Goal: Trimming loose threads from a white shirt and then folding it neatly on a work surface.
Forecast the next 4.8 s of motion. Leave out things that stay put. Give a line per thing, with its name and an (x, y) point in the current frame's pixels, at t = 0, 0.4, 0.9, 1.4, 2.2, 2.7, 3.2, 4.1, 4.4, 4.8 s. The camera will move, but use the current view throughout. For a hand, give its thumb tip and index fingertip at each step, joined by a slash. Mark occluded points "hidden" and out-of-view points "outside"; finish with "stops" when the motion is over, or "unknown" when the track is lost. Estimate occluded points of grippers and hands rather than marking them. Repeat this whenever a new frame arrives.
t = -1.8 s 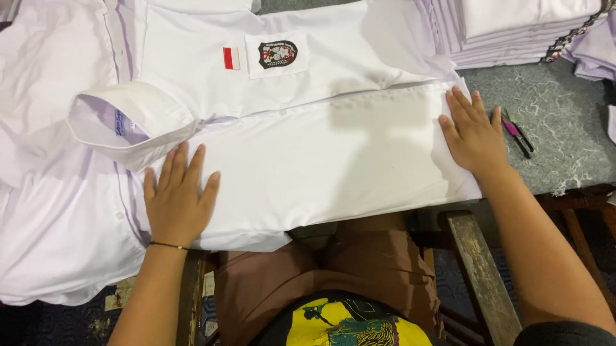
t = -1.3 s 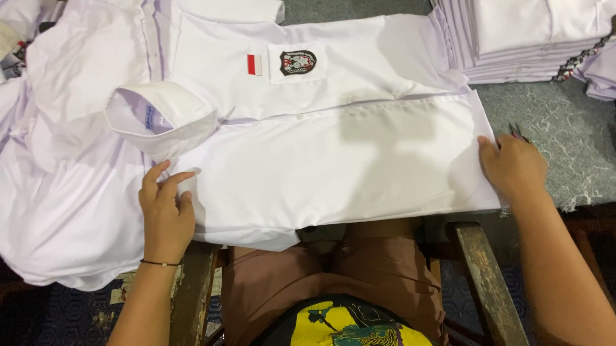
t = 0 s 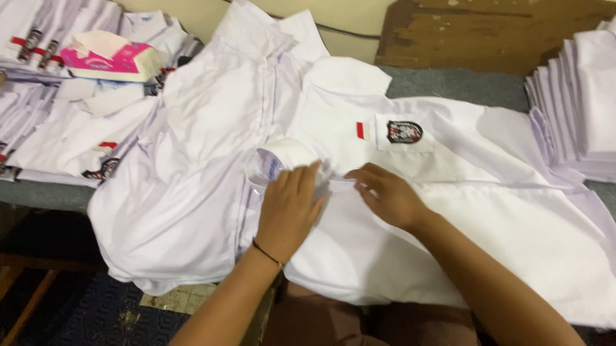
left hand: (320, 202)/(319, 165) (302, 229)/(300, 207) (320, 204)/(329, 182) (307, 167)/(308, 167) (320, 174)/(312, 156) (316, 176)/(313, 154) (319, 177)/(313, 153) (317, 173)/(310, 150) (313, 167)/(310, 155) (311, 170)/(307, 168)
right hand: (358, 186)/(348, 175) (315, 191)/(308, 164) (330, 160)/(321, 149) (335, 163)/(331, 159) (329, 171)/(326, 174) (327, 172)/(324, 169) (327, 172)/(323, 171) (320, 175)/(321, 168) (321, 177)/(323, 170) (326, 176)/(328, 168)

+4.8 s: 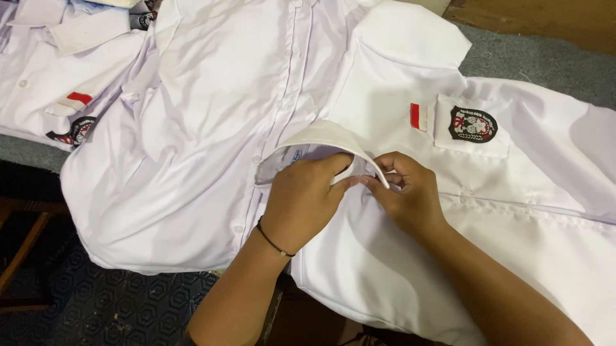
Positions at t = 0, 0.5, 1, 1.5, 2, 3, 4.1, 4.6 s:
left hand: (354, 182)/(347, 176) (358, 181)/(369, 138) (339, 183)/(355, 179) (342, 180)/(353, 180) (342, 180)/(360, 183) (341, 186)/(359, 183) (344, 178)/(362, 178) (341, 169)/(362, 166)
right hand: (367, 181)/(371, 171) (372, 177)/(371, 182) (371, 179)/(366, 162) (372, 178)/(364, 168) (372, 173)/(367, 167) (377, 173)/(369, 167) (391, 174)/(375, 163) (385, 172)/(373, 161)

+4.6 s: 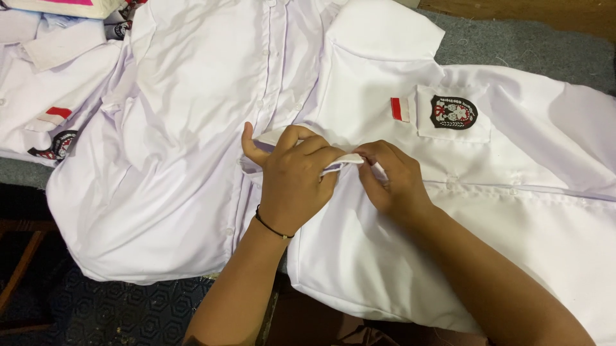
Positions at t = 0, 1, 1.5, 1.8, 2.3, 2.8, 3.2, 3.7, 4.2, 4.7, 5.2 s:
white short-sleeved shirt with pocket badge: (444, 188) (445, 187) (447, 188) (447, 187) (449, 187) (451, 187) (452, 190) (460, 195) (456, 189) stops
left hand: (324, 163)/(344, 159) (323, 164)/(332, 159) (329, 168)/(342, 175) (313, 172)/(329, 175) (299, 177)/(326, 183) (300, 183)/(327, 190) (297, 182)/(320, 190) (348, 202)/(371, 211) (380, 169)/(389, 165) (388, 165)/(396, 158) (394, 169)/(396, 166)
right hand: (367, 163)/(355, 154) (349, 169)/(355, 153) (353, 164)/(356, 161) (347, 168)/(353, 157) (350, 167)/(345, 160) (338, 174)/(345, 170) (342, 171)/(348, 167) (406, 180)/(398, 175) (422, 184)/(413, 172) (423, 163)/(423, 163) (404, 185)/(405, 177)

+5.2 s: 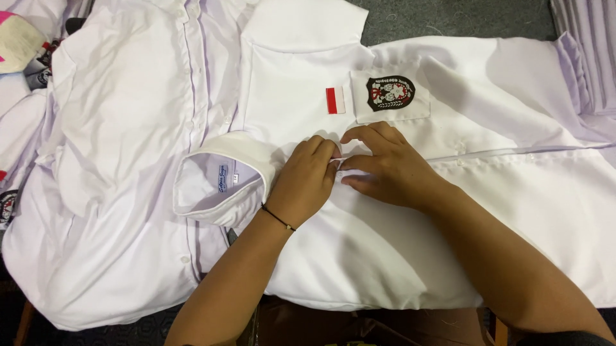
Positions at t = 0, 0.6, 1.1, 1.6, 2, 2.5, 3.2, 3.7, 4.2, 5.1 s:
left hand: (333, 163)/(335, 159) (335, 164)/(336, 162) (335, 166)/(337, 164) (333, 165)/(336, 164) (332, 166)/(335, 164) (334, 177)/(337, 163) (336, 175)/(337, 164) (338, 175)/(329, 165) (334, 174)/(326, 178) (332, 181)/(330, 177)
right hand: (348, 176)/(346, 168) (342, 177)/(343, 168) (344, 173)/(347, 169) (342, 169)/(351, 171) (342, 169)/(351, 171) (341, 169)/(351, 169) (342, 167)/(346, 163) (343, 167)/(353, 167) (343, 165)/(352, 166) (352, 168)/(361, 166)

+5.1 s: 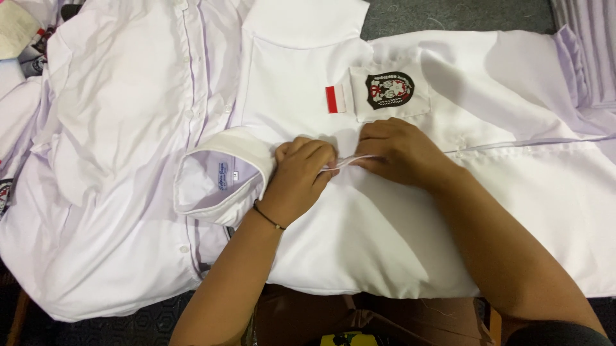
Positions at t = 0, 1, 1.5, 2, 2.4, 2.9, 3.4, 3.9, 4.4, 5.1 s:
white short-sleeved shirt with pocket badge: (396, 161) (417, 159) (414, 157) (414, 151) (403, 152) stops
left hand: (332, 173)/(331, 168) (362, 172)/(373, 151) (405, 157)/(399, 152) (411, 153)/(400, 150) (404, 150)/(398, 149) (406, 140)/(404, 144) (405, 146)/(401, 146) (404, 148)/(398, 145) (405, 148)/(401, 146) (405, 153)/(398, 149)
right hand: (353, 159)/(362, 157) (415, 157)/(421, 153) (419, 165)/(423, 151) (416, 163)/(419, 154) (413, 163)/(409, 154) (411, 160)/(410, 150) (411, 156)/(414, 149) (413, 162)/(413, 151) (410, 157)/(413, 149) (412, 155)/(415, 150)

